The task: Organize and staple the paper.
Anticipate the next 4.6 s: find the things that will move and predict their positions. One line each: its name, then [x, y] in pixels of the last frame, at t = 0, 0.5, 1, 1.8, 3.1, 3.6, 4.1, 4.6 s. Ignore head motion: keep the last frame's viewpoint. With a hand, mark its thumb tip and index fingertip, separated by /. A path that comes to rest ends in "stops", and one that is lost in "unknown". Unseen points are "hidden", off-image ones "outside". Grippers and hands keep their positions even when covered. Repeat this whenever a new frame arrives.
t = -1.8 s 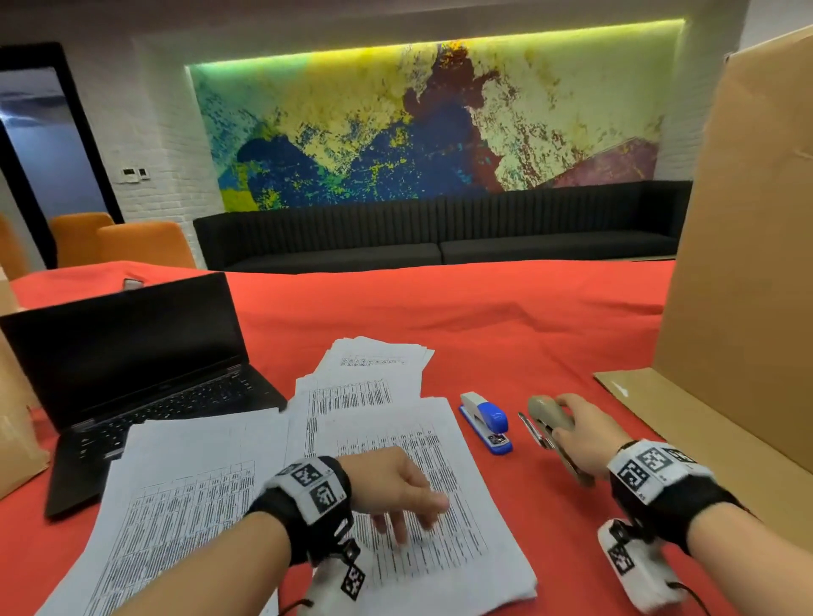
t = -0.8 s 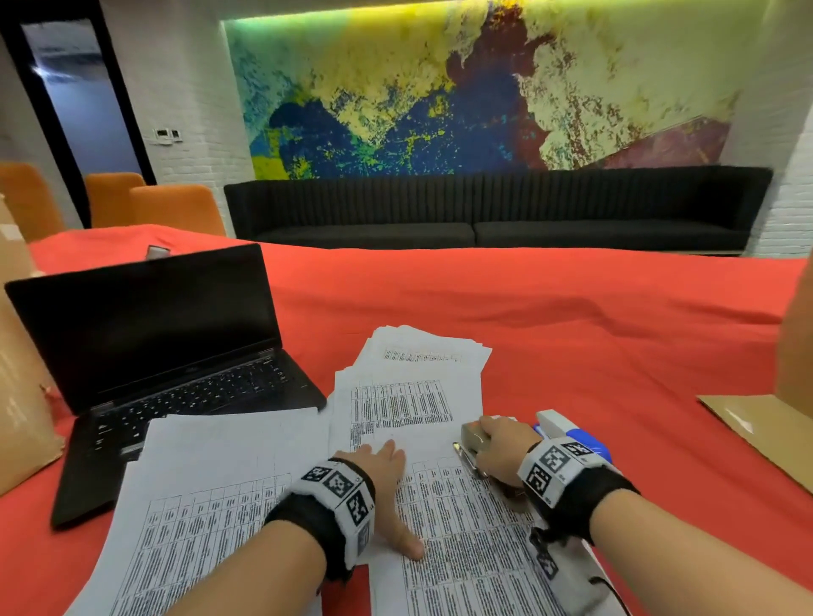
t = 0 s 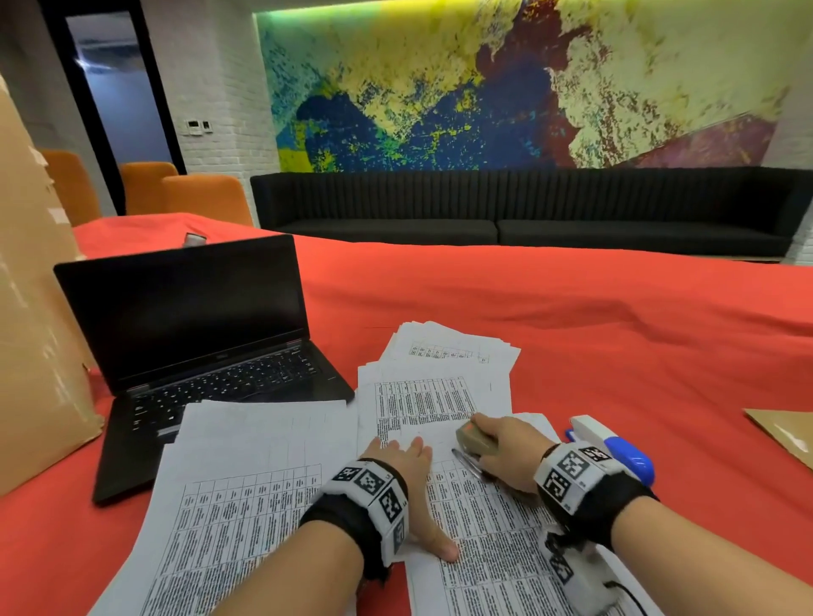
beige stapler: [480, 450] [444, 425] [465, 438] outside [286, 552] [597, 496] [597, 444] hidden
set of printed sheets: [502, 527] [502, 527] [502, 527] [502, 527] [502, 527] [502, 527] [500, 488] [523, 498]
left hand: [451, 553]/[431, 441] [452, 552]/[426, 444] [431, 440]/[393, 392] outside [108, 582]/outside [430, 458]/[404, 412] [435, 467]/[421, 428] [432, 402]/[416, 388]
right hand: [488, 450]/[475, 425] [448, 428]/[444, 418] [458, 447]/[447, 383] outside [267, 580]/[275, 579] [582, 460]/[578, 450] [595, 425]/[590, 415] [609, 480]/[598, 471]

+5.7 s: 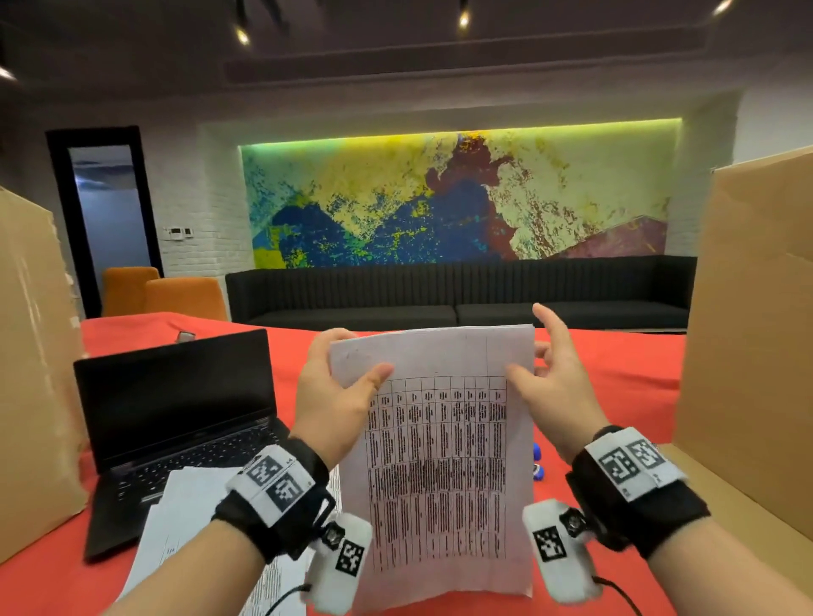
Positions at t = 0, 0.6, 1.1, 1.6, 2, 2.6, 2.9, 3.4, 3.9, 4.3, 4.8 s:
blue and white stapler: [537, 461] [537, 461] [537, 461] [509, 462] [524, 449] [519, 429] [528, 415] [480, 446] [504, 401] [522, 321] [499, 417]
set of printed sheets: [438, 464] [421, 465] [387, 472] [398, 469] [398, 469] [378, 476] [378, 465] [418, 472] [426, 475] [412, 474] [419, 451]
left hand: [387, 369]/[363, 343] [378, 435]/[365, 411] [349, 445]/[342, 426] [360, 443]/[354, 425] [360, 442]/[355, 425] [334, 441]/[330, 421] [330, 433]/[326, 413] [375, 439]/[365, 424] [363, 408]/[358, 397] [344, 405]/[346, 394] [355, 394]/[352, 381]
right hand: [512, 368]/[526, 310] [493, 464]/[494, 445] [477, 469]/[480, 464] [505, 453]/[511, 441] [518, 434]/[529, 442] [513, 430]/[507, 423] [519, 440]/[510, 417] [484, 494]/[456, 437] [476, 430]/[500, 393] [487, 332]/[503, 316] [483, 437]/[479, 424]

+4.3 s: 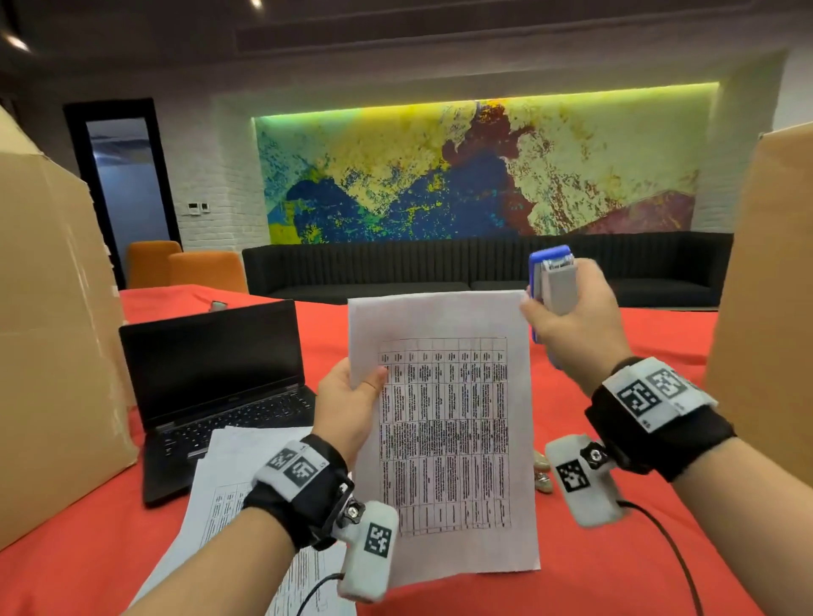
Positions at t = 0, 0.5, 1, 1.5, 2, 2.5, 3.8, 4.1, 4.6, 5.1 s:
beige stapler: [542, 471] [542, 471] [542, 471] [542, 471] [542, 471] [542, 471] [542, 471] [542, 471] [519, 456] [573, 417]
blue and white stapler: [553, 292] [528, 386] [536, 405] [560, 311] [489, 274] [475, 275] [532, 436] [543, 428] [554, 437] [554, 437]
set of printed sheets: [445, 434] [452, 413] [460, 427] [458, 439] [487, 456] [515, 471] [252, 527] stops
set of printed sheets: hidden hidden hidden hidden hidden hidden [413, 455] [414, 450] [419, 447] [450, 460]
left hand: [381, 368]/[384, 358] [393, 357]/[390, 345] [410, 356]/[402, 347] [400, 353]/[400, 338] [416, 365]/[414, 359] [437, 370]/[429, 366] [368, 456]/[357, 425] [443, 521]/[449, 464] [444, 500]/[441, 496] [500, 512]/[492, 513]
right hand: [525, 299]/[542, 282] [519, 399]/[515, 386] [522, 413]/[519, 398] [516, 304]/[544, 295] [450, 256]/[474, 258] [437, 249]/[456, 269] [506, 434]/[528, 440] [526, 430]/[541, 432] [510, 447]/[523, 456] [572, 428]/[574, 435]

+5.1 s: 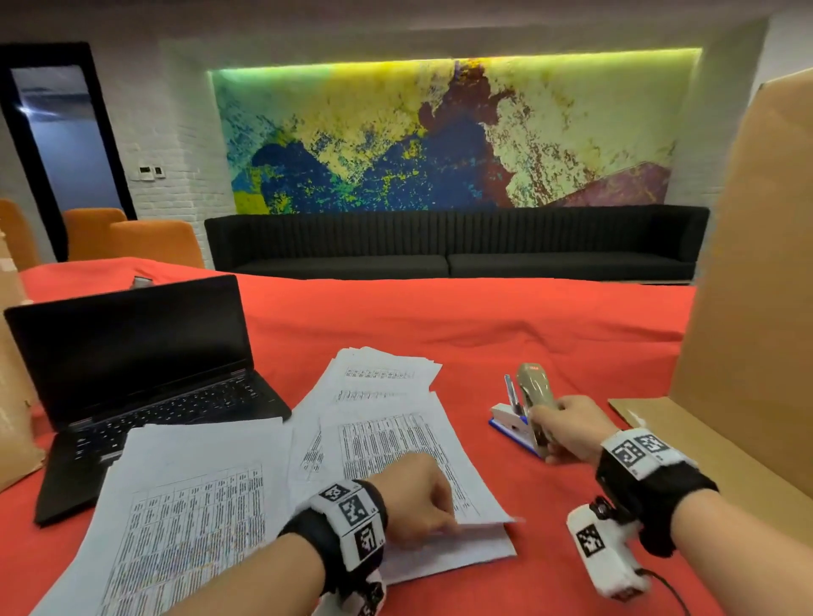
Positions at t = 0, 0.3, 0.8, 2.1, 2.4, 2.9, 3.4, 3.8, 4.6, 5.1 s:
beige stapler: [540, 409] [544, 438] [535, 440] [537, 471] [501, 516] [441, 484] [438, 496] [454, 470] [479, 467] [511, 497]
set of printed sheets: [400, 460] [410, 487] [414, 475] [461, 565] [463, 584] [454, 565] [454, 565] [454, 565] [462, 555] [493, 566]
left hand: [453, 522]/[445, 522] [456, 591]/[448, 533] [450, 534]/[448, 542] [444, 555]/[429, 514] outside/[420, 551] [416, 575]/[396, 477] [418, 575]/[395, 474] [414, 574]/[383, 493] [432, 567]/[418, 473] [481, 575]/[467, 475]
right hand: [538, 421]/[540, 429] [548, 452]/[552, 461] [537, 456]/[553, 467] [539, 494]/[560, 509] [490, 523]/[513, 533] [438, 488]/[447, 486] [433, 494]/[437, 492] [442, 458]/[451, 464] [467, 452]/[473, 468] [506, 473]/[519, 491]

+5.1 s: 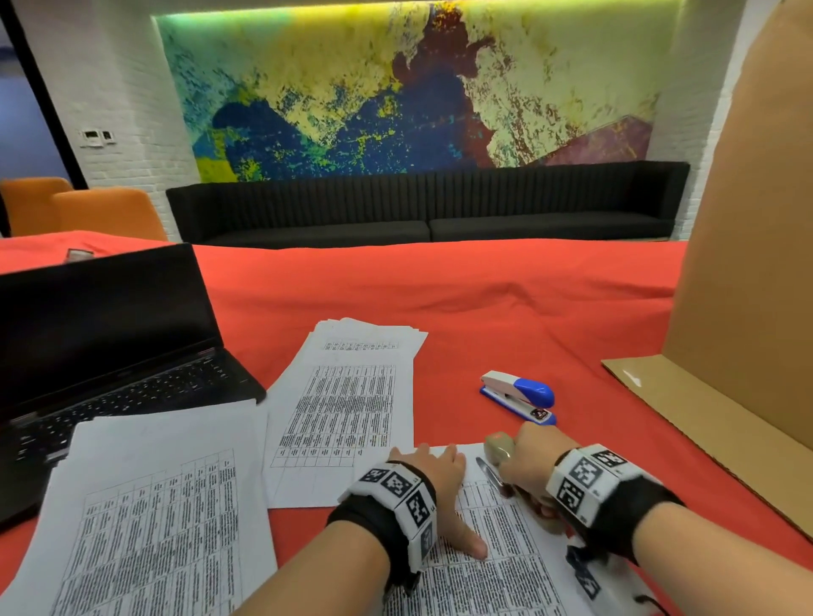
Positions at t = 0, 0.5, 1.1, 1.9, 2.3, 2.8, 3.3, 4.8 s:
beige stapler: [511, 470] [471, 440] outside outside [249, 573] [588, 473] [610, 473] [610, 473]
set of printed sheets: [495, 546] [424, 528] [424, 528] [424, 528] [424, 528] [468, 563] [464, 557] [414, 441]
left hand: [482, 555]/[462, 449] [432, 462]/[412, 413] outside outside [88, 568]/[96, 583] [414, 489]/[374, 438] [403, 482]/[359, 464] [296, 264]/[276, 236]
right hand: [504, 446]/[520, 465] [466, 435]/[469, 443] outside outside [276, 528]/[299, 551] [560, 429]/[595, 472] [505, 481]/[515, 467] [515, 277]/[523, 184]

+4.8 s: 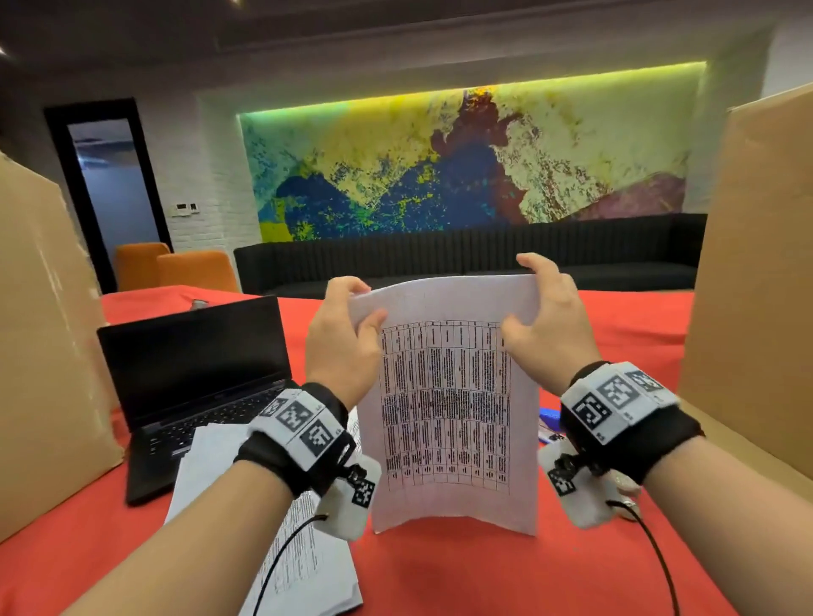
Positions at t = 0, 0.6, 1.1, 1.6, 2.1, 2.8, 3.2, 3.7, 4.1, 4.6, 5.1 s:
beige stapler: [616, 478] [616, 478] [616, 478] [616, 478] [616, 478] hidden hidden hidden hidden [607, 470] [498, 474]
blue and white stapler: [550, 424] [534, 419] [520, 414] [513, 409] [517, 230] [417, 256] [434, 331] [480, 433] [496, 418] [504, 420] [504, 420]
set of printed sheets: [447, 404] [444, 404] [421, 405] [421, 410] [451, 416] [483, 434] [351, 473] [250, 506] stops
set of printed sheets: [391, 429] [391, 429] [391, 429] [391, 429] [391, 429] [391, 429] [391, 429] [391, 429] [391, 440] [469, 498] [488, 556]
left hand: [377, 307]/[368, 291] [381, 348]/[364, 333] [373, 354]/[370, 340] [375, 361]/[372, 350] [391, 355]/[387, 337] [413, 368]/[410, 355] [287, 409]/[278, 413] [384, 464]/[382, 427] [425, 497]/[423, 478] [530, 499]/[515, 519] [424, 552]/[389, 483]
right hand: [514, 316]/[517, 258] [504, 370]/[505, 348] [510, 408]/[519, 397] [494, 388]/[518, 407] [495, 214]/[508, 205] [393, 247]/[417, 260] [417, 312]/[429, 331] [469, 432]/[490, 429] [499, 411]/[507, 418] [593, 463]/[617, 472] [499, 484]/[505, 479]

